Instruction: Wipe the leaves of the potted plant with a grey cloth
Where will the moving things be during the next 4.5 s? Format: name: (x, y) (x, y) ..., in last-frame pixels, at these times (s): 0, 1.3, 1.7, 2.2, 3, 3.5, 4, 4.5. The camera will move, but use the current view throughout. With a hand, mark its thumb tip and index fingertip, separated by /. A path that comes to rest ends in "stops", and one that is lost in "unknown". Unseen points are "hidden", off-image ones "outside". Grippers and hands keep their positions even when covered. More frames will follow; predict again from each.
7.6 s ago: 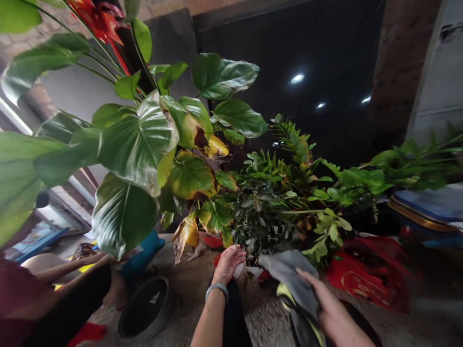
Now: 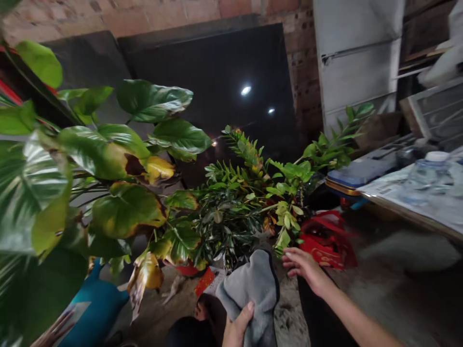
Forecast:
grey cloth: (253, 294) (242, 249) (247, 254) (243, 242) (238, 233) (240, 243) (234, 240) (180, 260)
left hand: (248, 301)/(244, 291) (241, 239)/(236, 232) (248, 245)/(243, 240) (245, 233)/(242, 230) (238, 233)/(233, 225) (237, 239)/(232, 230) (230, 241)/(226, 233) (185, 262)/(187, 254)
right hand: (284, 254)/(283, 252) (268, 222)/(259, 228) (274, 218)/(259, 226) (273, 220)/(261, 227) (276, 219)/(261, 224) (275, 220)/(263, 224) (271, 221)/(259, 228) (271, 221)/(262, 228)

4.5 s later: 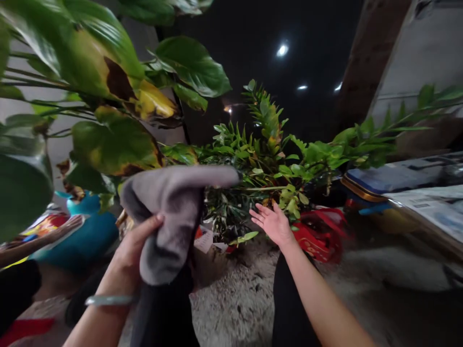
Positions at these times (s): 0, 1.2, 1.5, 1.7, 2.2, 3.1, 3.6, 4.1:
grey cloth: (168, 214) (181, 210) (204, 253) (202, 192) (223, 178) (241, 207) (241, 216) (242, 229)
left hand: (172, 218)/(176, 211) (184, 213)/(182, 207) (205, 250)/(203, 239) (206, 198)/(205, 196) (227, 182)/(223, 179) (242, 205)/(242, 197) (244, 216)/(243, 206) (240, 228)/(239, 221)
right hand: (272, 202)/(260, 206) (265, 208)/(261, 210) (268, 208)/(259, 208) (269, 206)/(261, 206) stops

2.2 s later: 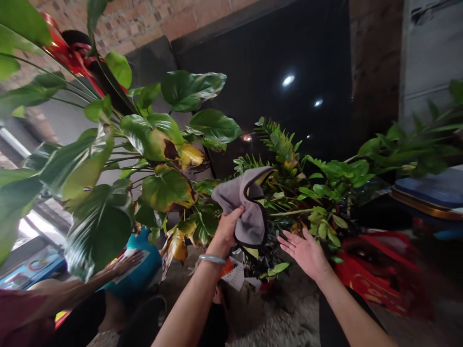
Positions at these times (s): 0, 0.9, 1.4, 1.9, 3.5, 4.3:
grey cloth: (245, 204) (264, 232) (264, 241) (267, 255) (212, 229) (227, 272)
left hand: (248, 208)/(245, 205) (264, 230)/(264, 222) (267, 241)/(265, 230) (264, 254)/(264, 247) (212, 234)/(207, 232) (223, 269)/(223, 272)

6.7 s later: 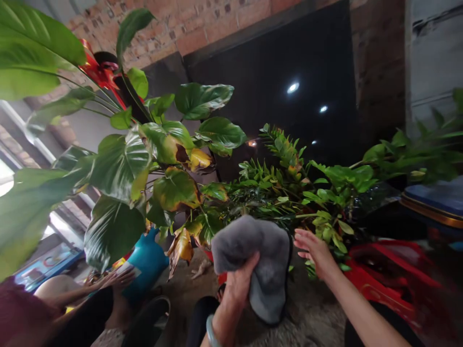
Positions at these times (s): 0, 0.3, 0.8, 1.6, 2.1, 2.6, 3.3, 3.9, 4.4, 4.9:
grey cloth: (258, 258) (269, 274) (275, 264) (261, 231) (266, 247) (271, 264) (256, 225) (245, 233) (209, 230) (204, 242)
left hand: (255, 253)/(246, 246) (269, 255)/(263, 250) (276, 247)/(271, 243) (262, 233)/(255, 224) unknown
right hand: (294, 236)/(295, 233) (291, 231)/(286, 235) (307, 232)/(294, 234) (307, 233)/(293, 235) (305, 235)/(289, 235) unknown

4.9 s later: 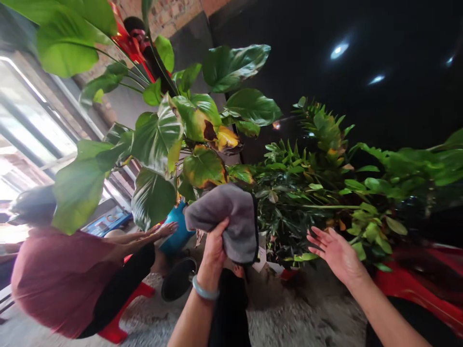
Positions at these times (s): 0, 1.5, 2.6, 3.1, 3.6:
grey cloth: (228, 218) (271, 264) (289, 232) (296, 222) (281, 221)
left hand: (233, 219)/(229, 212) (270, 266)/(269, 258) (294, 222)/(289, 217) (298, 218)/(292, 212) (284, 215)/(273, 205)
right hand: (325, 228)/(316, 230) (300, 224)/(305, 229) (308, 239)/(311, 232) (309, 236)/(314, 232) (309, 231)/(313, 229)

